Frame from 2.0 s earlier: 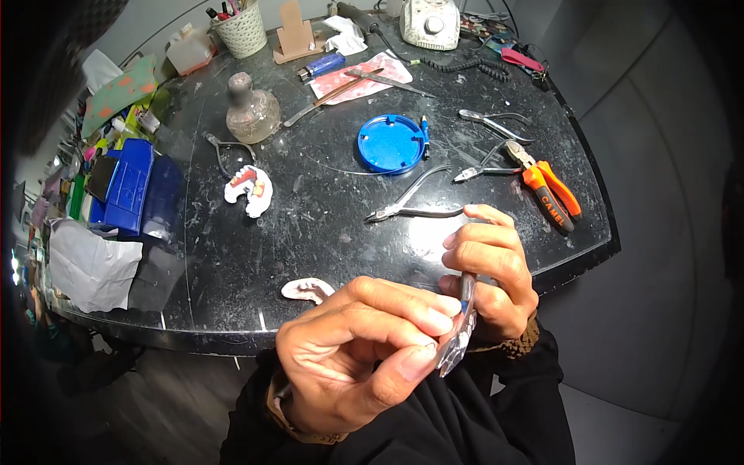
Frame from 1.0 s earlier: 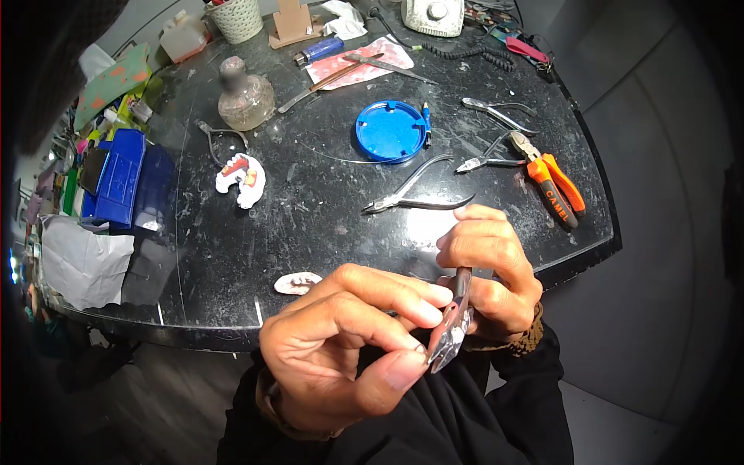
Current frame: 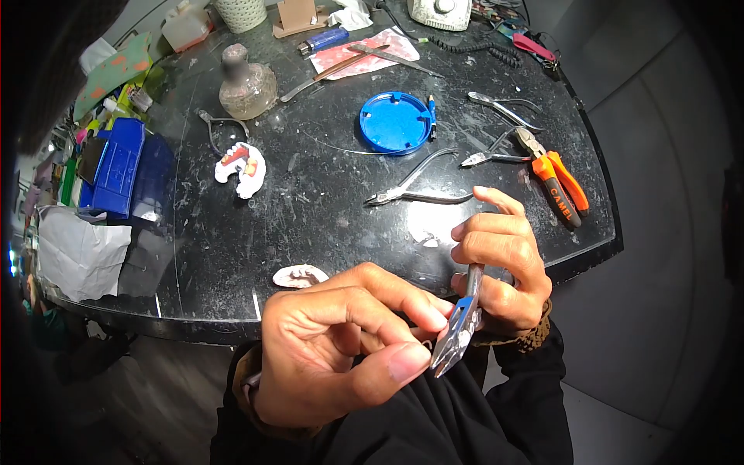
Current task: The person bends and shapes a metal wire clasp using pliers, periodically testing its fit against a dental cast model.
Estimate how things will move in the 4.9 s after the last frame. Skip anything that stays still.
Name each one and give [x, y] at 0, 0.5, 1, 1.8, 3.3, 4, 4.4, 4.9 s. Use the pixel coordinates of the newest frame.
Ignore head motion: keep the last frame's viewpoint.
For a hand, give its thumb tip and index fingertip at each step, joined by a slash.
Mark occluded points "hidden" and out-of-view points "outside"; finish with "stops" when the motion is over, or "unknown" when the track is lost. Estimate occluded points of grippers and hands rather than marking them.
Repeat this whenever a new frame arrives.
silver flat-nose pliers: [464, 312] [463, 310] [459, 318] [463, 314] [454, 320] [457, 322] [478, 217] [470, 185]
small metal wire clasp: [429, 345] [425, 345] [428, 351] [434, 355] hidden [432, 343] [387, 311] [396, 303]
left hand: [421, 357]/[412, 357] [420, 364]/[407, 355] [420, 369]/[409, 360] [423, 364]/[412, 357] [418, 350]/[412, 352] [414, 349]/[413, 354] [378, 321]/[370, 326] [390, 318]/[381, 309]
right hand: [435, 326]/[469, 289] [430, 326]/[465, 287] [429, 336]/[461, 289] [430, 326]/[462, 288] [432, 332]/[460, 295] [433, 332]/[461, 292] [467, 231]/[484, 220] [439, 305]/[449, 267]

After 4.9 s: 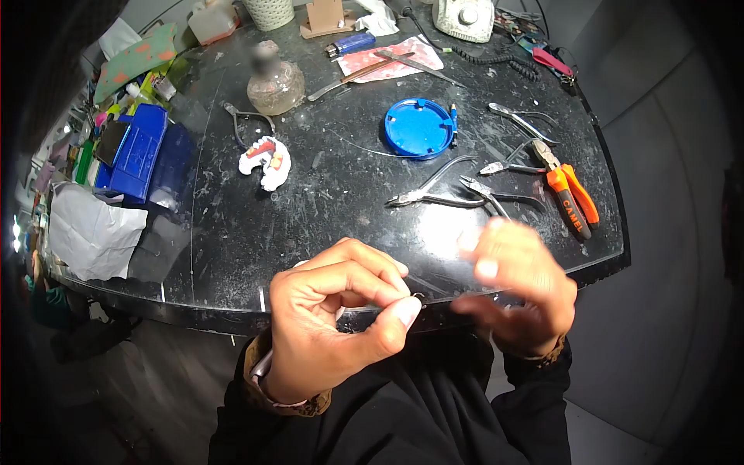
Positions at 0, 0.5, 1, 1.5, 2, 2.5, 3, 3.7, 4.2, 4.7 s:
small metal wire clasp: [417, 295] [371, 252] [320, 267] hidden hidden hidden hidden hidden hidden hidden
dental cast with brown inner surface: [301, 263] [301, 263] [327, 275] [338, 266] [345, 264] [345, 265] [348, 261] [351, 263] stops
left hand: [410, 310]/[402, 300] [327, 277]/[331, 264] [348, 313]/[297, 239] [372, 299]/[328, 260] [373, 304]/[336, 267] [378, 305]/[340, 267] [378, 300]/[343, 265] stops
right hand: [457, 300]/[470, 262] [394, 279]/[384, 241] [343, 277]/[326, 223] [354, 277]/[334, 203] [362, 280]/[339, 193] [364, 289]/[339, 201] [356, 286]/[345, 198] [360, 279]/[346, 196] [358, 277]/[343, 194] [360, 278]/[340, 199]

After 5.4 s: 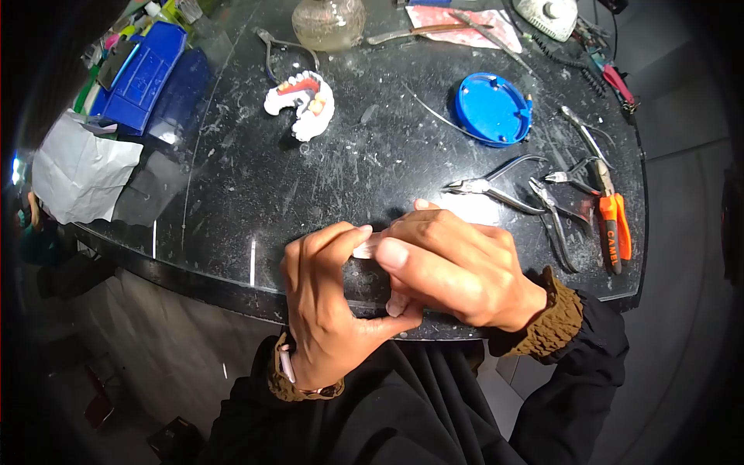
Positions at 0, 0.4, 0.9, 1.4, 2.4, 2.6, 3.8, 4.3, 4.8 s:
silver flat-nose pliers: [551, 206] [551, 206] [551, 206] [551, 206] [488, 419] [450, 451] [429, 459] [417, 458] [420, 460]
small metal wire clasp: hidden [385, 247] [395, 323] [404, 398] outside outside hidden outside outside
dental cast with brown inner surface: [389, 279] [404, 249] [399, 256] [404, 246] stops
left hand: [407, 297]/[370, 231] [408, 297]/[354, 235] [411, 295]/[348, 227] [374, 377]/[399, 384] outside outside outside outside outside
right hand: [398, 255]/[382, 225] [400, 263]/[390, 231] [397, 276]/[379, 255] [427, 407]/[434, 367] [482, 420]/[506, 405] [453, 450]/[473, 434] [439, 461]/[465, 441] [423, 454]/[438, 432] [429, 452]/[454, 431]

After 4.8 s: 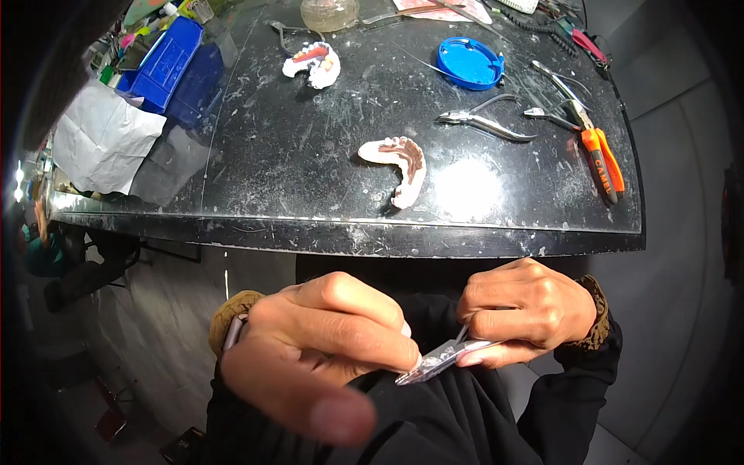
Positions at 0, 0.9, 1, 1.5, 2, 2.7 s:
silver flat-nose pliers: [450, 352] [455, 351] [456, 348] [459, 344] [518, 176] [501, 100]
small metal wire clasp: [403, 375] [411, 378] [410, 374] [408, 369] [401, 368] [406, 271]
left hand: [405, 405]/[428, 398] [403, 394]/[405, 364] [406, 390]/[403, 361] [412, 382]/[404, 362] [385, 388]/[390, 361] [391, 295]/[386, 286]
right hand: [458, 362]/[481, 334] [461, 367]/[483, 339] [460, 363]/[486, 337] [467, 362]/[489, 336] [529, 199]/[537, 186] [419, 271]/[418, 234]

